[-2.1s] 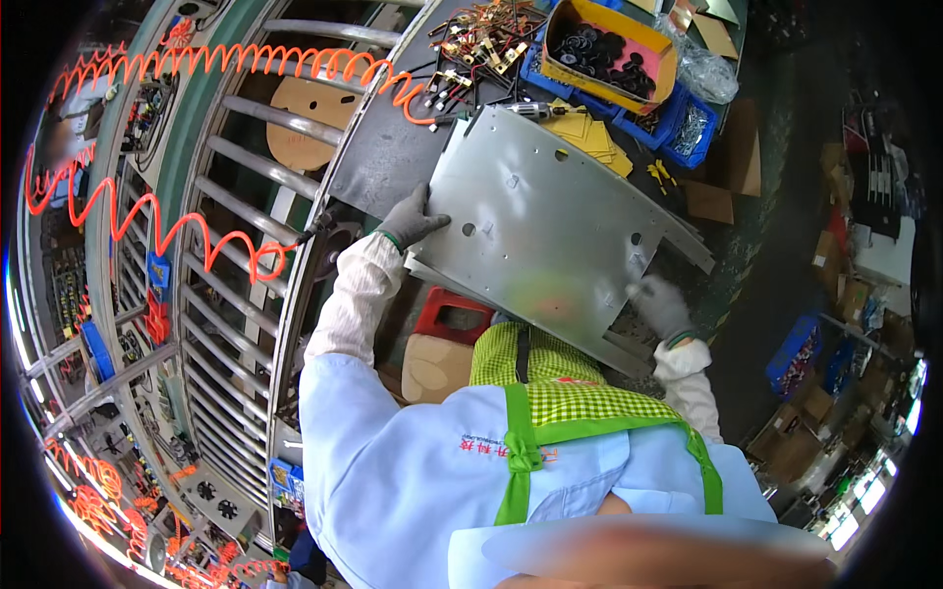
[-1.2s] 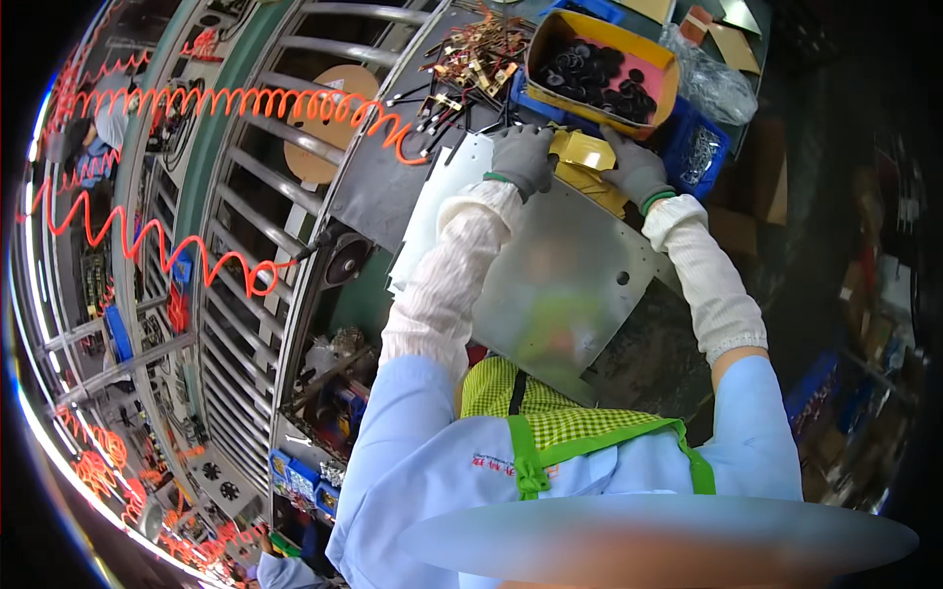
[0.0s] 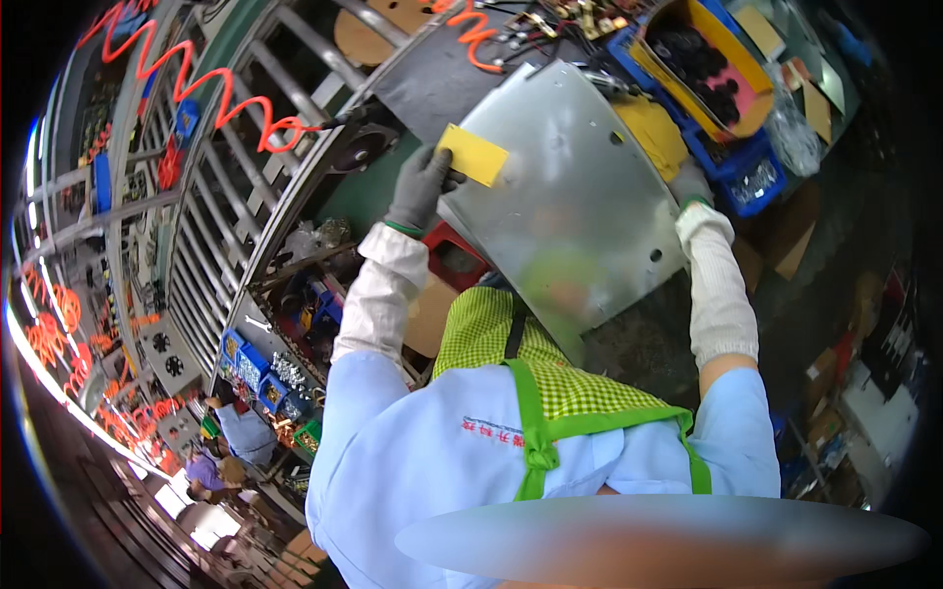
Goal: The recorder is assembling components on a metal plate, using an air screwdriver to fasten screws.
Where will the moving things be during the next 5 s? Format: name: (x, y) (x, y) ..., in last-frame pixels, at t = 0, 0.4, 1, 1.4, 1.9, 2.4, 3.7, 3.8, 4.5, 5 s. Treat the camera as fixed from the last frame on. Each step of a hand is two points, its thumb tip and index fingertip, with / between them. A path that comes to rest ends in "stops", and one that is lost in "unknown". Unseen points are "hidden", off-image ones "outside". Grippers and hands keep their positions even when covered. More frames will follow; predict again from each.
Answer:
small yellow sheet: (473, 155) (485, 150) (488, 197) (482, 208) (489, 223) stops
long yellow sheet: (653, 135) (665, 143) (707, 170) (685, 158) (711, 159) (570, 289) (562, 270) stops
left hand: (448, 151)/(456, 149) (462, 143)/(464, 136) (469, 182)/(473, 177) (465, 195)/(449, 171) (555, 149)/(552, 121) (658, 147)/(688, 138) (713, 87)/(709, 83) (720, 85)/(720, 86) (624, 220)/(653, 224) (642, 219)/(665, 214)
right hand: (672, 172)/(685, 161) (693, 173)/(697, 168) (745, 192)/(749, 194) (723, 185)/(724, 183) (748, 199)/(749, 198) (601, 303)/(603, 297) (752, 133)/(755, 124) (742, 164)/(747, 151) (662, 261)/(669, 260) (673, 243)/(679, 241)

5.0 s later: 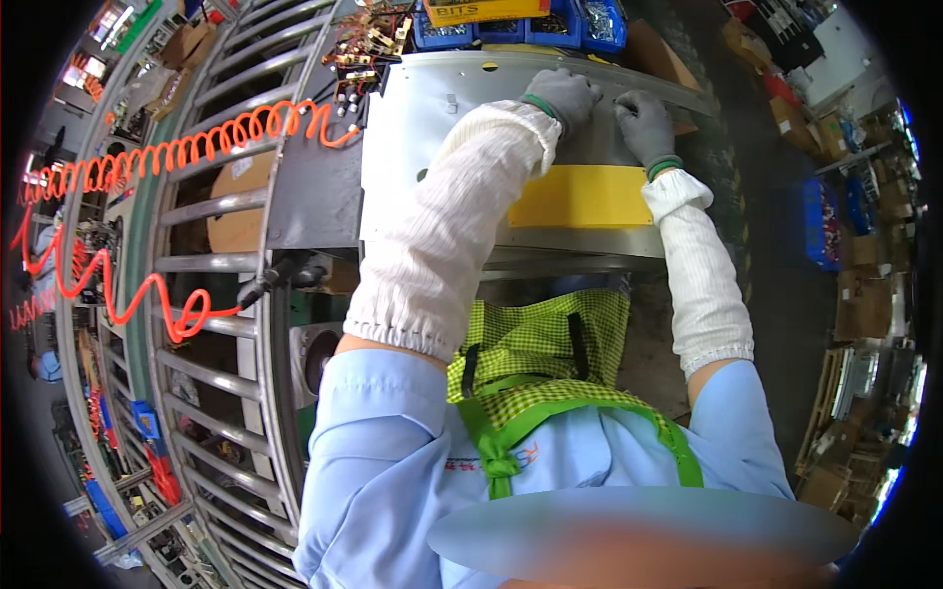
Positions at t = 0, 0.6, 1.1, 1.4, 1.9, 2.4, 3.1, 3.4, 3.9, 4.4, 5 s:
left hand: (580, 116)/(587, 95) (598, 113)/(616, 104) (600, 117)/(615, 104) (600, 125)/(615, 112) (594, 126)/(618, 108) (592, 124)/(621, 105) (600, 124)/(620, 110) (601, 124)/(623, 109) (600, 124)/(622, 109) (552, 53)/(555, 45) (408, 122)/(417, 111)
right hand: (618, 105)/(619, 101) (623, 110)/(620, 94) (635, 118)/(627, 99) (633, 112)/(624, 95) (636, 114)/(628, 100) (640, 115)/(633, 102) (634, 112)/(628, 102) (633, 111)/(625, 97) (632, 107)/(625, 96) (626, 99)/(622, 93) (472, 111)/(466, 85)

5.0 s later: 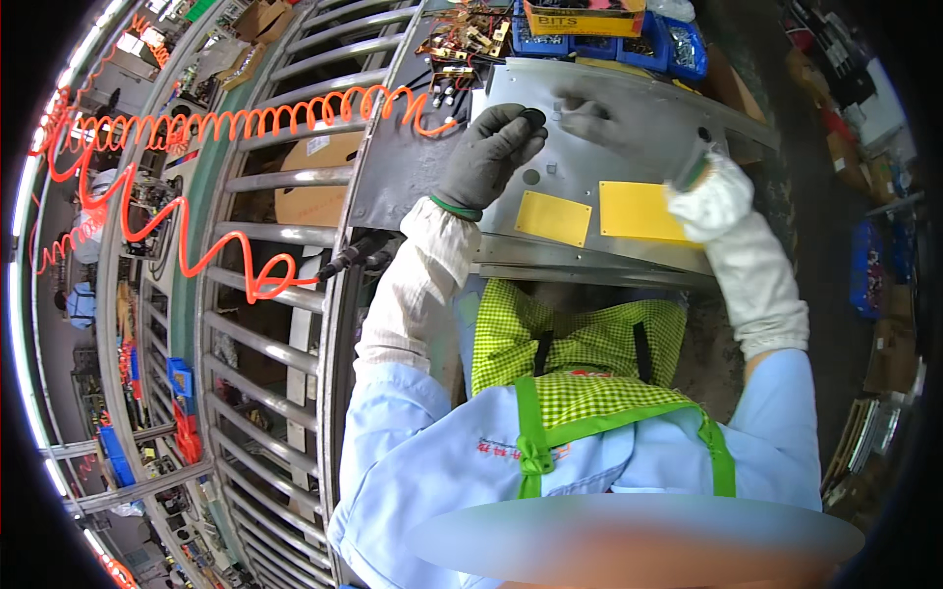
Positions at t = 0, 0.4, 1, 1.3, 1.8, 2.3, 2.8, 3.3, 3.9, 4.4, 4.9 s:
black rubber grommet: (533, 118) (524, 142) (524, 173) (522, 173) (535, 172) stops
left hand: (519, 123)/(526, 114) (512, 146)/(516, 130) (522, 170)/(520, 150) (523, 171)/(519, 150) (536, 175)/(520, 148) (536, 176)/(533, 156) (530, 179)/(539, 162) (525, 184)/(540, 166) (521, 175)/(520, 157) (462, 123)/(458, 104) (463, 80)/(454, 74)
right hand: (582, 123)/(576, 97) (543, 150)/(536, 139) (544, 183)/(546, 172) (542, 182)/(545, 169) (551, 176)/(549, 155) (550, 172)/(552, 158) (552, 173)/(549, 161) (561, 176)/(554, 168) (560, 181)/(546, 170) (560, 179)/(547, 167) (579, 87)/(563, 64)

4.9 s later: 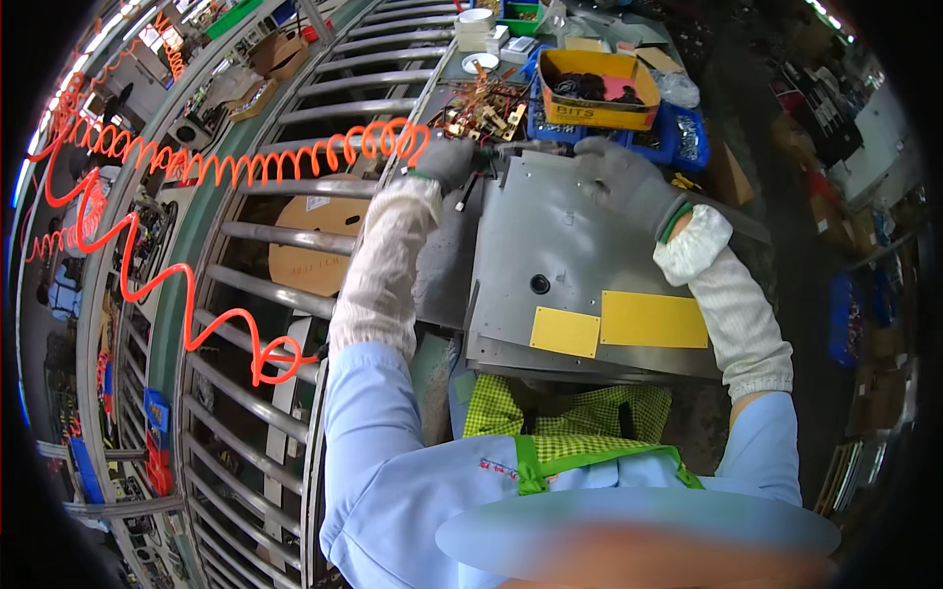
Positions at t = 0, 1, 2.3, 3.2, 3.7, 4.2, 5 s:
air screwdriver: (508, 152) (817, 185) (771, 233) (825, 206) (860, 281) (830, 327) (784, 268)
small screw: hidden hidden hidden hidden (700, 206) (702, 302) (713, 292)
left hand: (473, 161)/(465, 154) (763, 144)/(786, 122) (683, 111)/(680, 110) (687, 98)/(691, 99) (691, 201)/(699, 204) (692, 293)/(692, 311) (699, 283)/(692, 282)
right hand: (591, 188)/(578, 163) (813, 209)/(827, 191) (776, 253)/(791, 217) (798, 228)/(801, 196) (829, 276)/(838, 247) (809, 317)/(821, 285) (757, 268)/(770, 242)

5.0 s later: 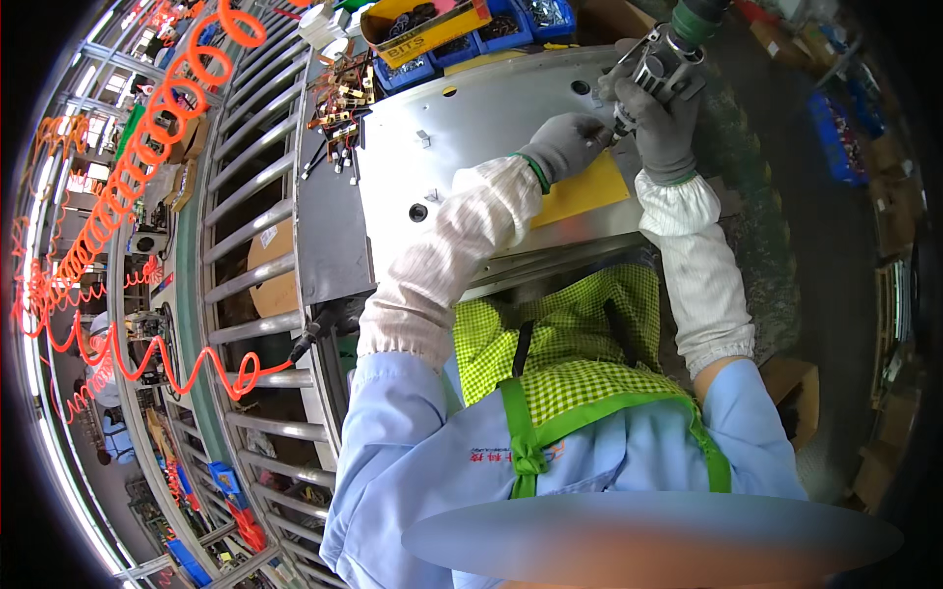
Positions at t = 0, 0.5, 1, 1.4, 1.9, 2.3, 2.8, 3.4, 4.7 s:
long yellow sheet: (575, 191) (581, 191) (571, 206) (573, 212) (570, 210) (575, 211) (573, 209) (591, 211) (571, 210)
air screwdriver: (663, 66) (664, 90) (702, 116) (706, 119) (710, 115) (692, 93) (715, 111) (682, 78) (695, 95)
small screw: (611, 135) (606, 154) (624, 174) (626, 175) (629, 176) (631, 174) (634, 172) hidden (625, 175)
left hand: (606, 136)/(602, 139) (578, 160)/(567, 155) (614, 192)/(598, 174) (614, 198)/(602, 178) (609, 190)/(607, 175) (621, 187)/(610, 168) (621, 187)/(612, 166) (604, 171)/(596, 158) (506, 204)/(497, 189)
right hand: (626, 82)/(628, 48) (623, 107)/(643, 98) (661, 127)/(663, 85) (664, 129)/(665, 97) (670, 124)/(670, 92) (659, 106)/(655, 95) (678, 118)/(678, 92) (641, 100)/(652, 96) (662, 109)/(655, 98)

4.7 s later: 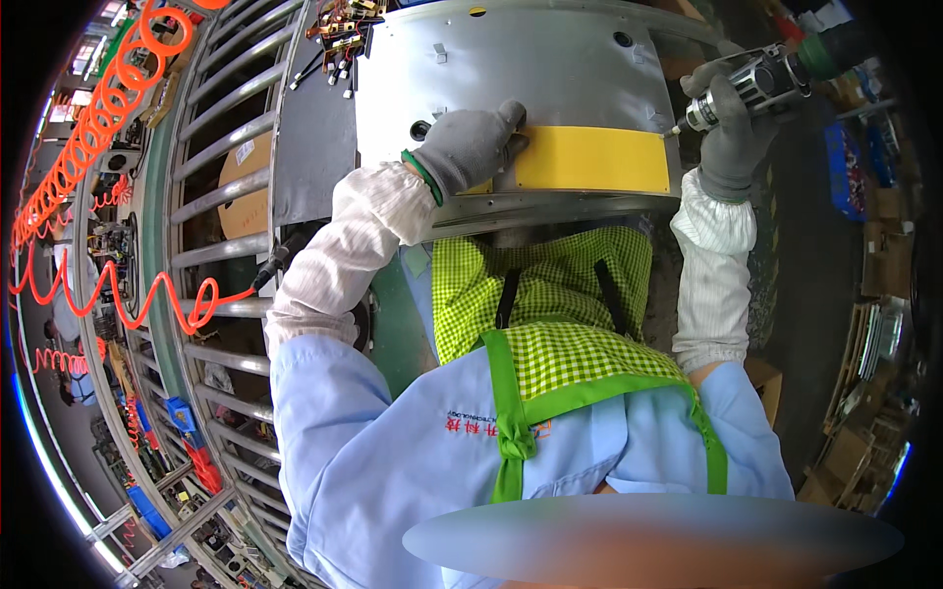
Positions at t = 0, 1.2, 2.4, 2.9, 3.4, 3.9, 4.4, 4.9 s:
long yellow sheet: (591, 159) (589, 161) (522, 174) stops
air screwdriver: (756, 82) (740, 67) outside outside (623, 63) (640, 78) (599, 74) (578, 91)
small screw: hidden hidden (481, 94) (509, 109) (524, 169) (527, 151) (526, 173) (504, 188)
left hand: (519, 140)/(511, 122) (519, 142)/(511, 123) (475, 101)/(493, 94) (501, 123)/(515, 115) (525, 173)/(540, 165) (530, 158)/(538, 154) (526, 178)/(533, 164) (511, 188)/(521, 170)
right hand: (720, 83)/(713, 71) (695, 67)/(703, 60) outside outside (639, 72)/(551, 8) (653, 68)/(603, 13) (554, 102)/(543, 51) (531, 129)/(520, 75)

